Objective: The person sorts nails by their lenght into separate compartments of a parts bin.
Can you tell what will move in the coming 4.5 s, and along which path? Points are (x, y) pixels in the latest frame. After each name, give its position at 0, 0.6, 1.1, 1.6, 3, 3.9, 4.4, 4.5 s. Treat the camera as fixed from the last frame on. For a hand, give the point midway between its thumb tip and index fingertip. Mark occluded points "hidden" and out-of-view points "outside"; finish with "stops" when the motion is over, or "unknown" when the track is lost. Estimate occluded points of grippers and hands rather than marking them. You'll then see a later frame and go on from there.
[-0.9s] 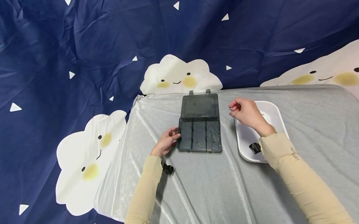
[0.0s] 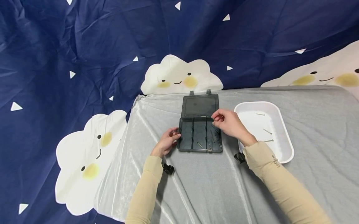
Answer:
brass-colored nail: (213, 120) (205, 127) (202, 133) (202, 135) (198, 141) stops
right hand: (217, 121) (210, 128) (206, 133) (207, 134) (240, 111) (261, 117) stops

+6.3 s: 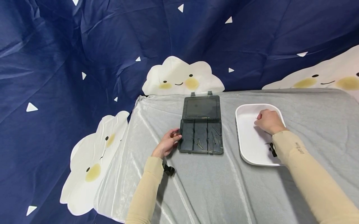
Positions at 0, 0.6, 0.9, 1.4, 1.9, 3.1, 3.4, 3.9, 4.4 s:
brass-colored nail: (256, 120) (257, 116) (255, 113) (250, 108) (245, 105) (224, 111) (219, 114) (211, 123) (207, 129)
right hand: (262, 121) (262, 116) (259, 114) (253, 108) (249, 105) (227, 111) (222, 114) (214, 123) (211, 129)

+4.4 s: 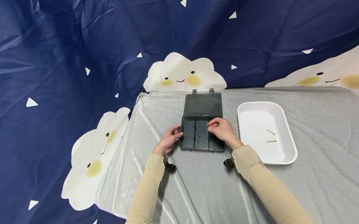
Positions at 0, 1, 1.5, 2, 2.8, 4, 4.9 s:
brass-colored nail: (209, 127) (206, 137) stops
brass-colored nail: (271, 141) (271, 141) (271, 141) hidden hidden hidden (264, 142)
right hand: (213, 127) (214, 127) (230, 121) (254, 129) (272, 140) (273, 143) (270, 144)

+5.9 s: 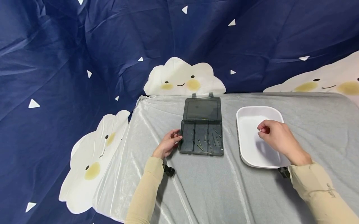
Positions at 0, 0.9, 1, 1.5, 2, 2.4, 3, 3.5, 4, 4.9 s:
brass-colored nail: (260, 130) (237, 116) (235, 115) (222, 116) (212, 121) (207, 126) (205, 129) stops
right hand: (263, 132) (240, 116) (238, 115) (225, 116) (214, 121) (211, 126) (209, 130) (209, 130) (212, 128) (251, 116)

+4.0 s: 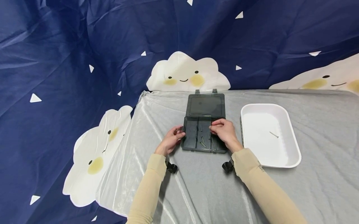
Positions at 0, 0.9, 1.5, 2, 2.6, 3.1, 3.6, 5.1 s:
brass-colored nail: (274, 134) hidden hidden hidden hidden hidden hidden (269, 127)
right hand: (215, 126) (257, 114) (275, 126) (277, 132) (277, 132) (277, 134) (276, 136) (275, 128)

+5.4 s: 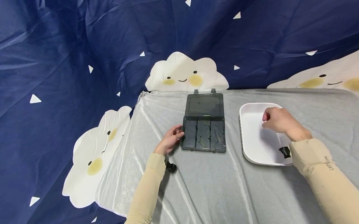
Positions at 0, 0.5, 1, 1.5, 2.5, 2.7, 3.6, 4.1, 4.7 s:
brass-colored nail: (264, 122) (250, 116) (222, 120) (210, 125) (205, 130) (201, 130) stops
left hand: (187, 129) (188, 128) (188, 128) (188, 128) (188, 128) (188, 128) (190, 114) stops
right hand: (269, 123) (253, 117) (227, 121) (214, 125) (212, 125) (214, 120) (231, 114) (230, 115) (228, 110)

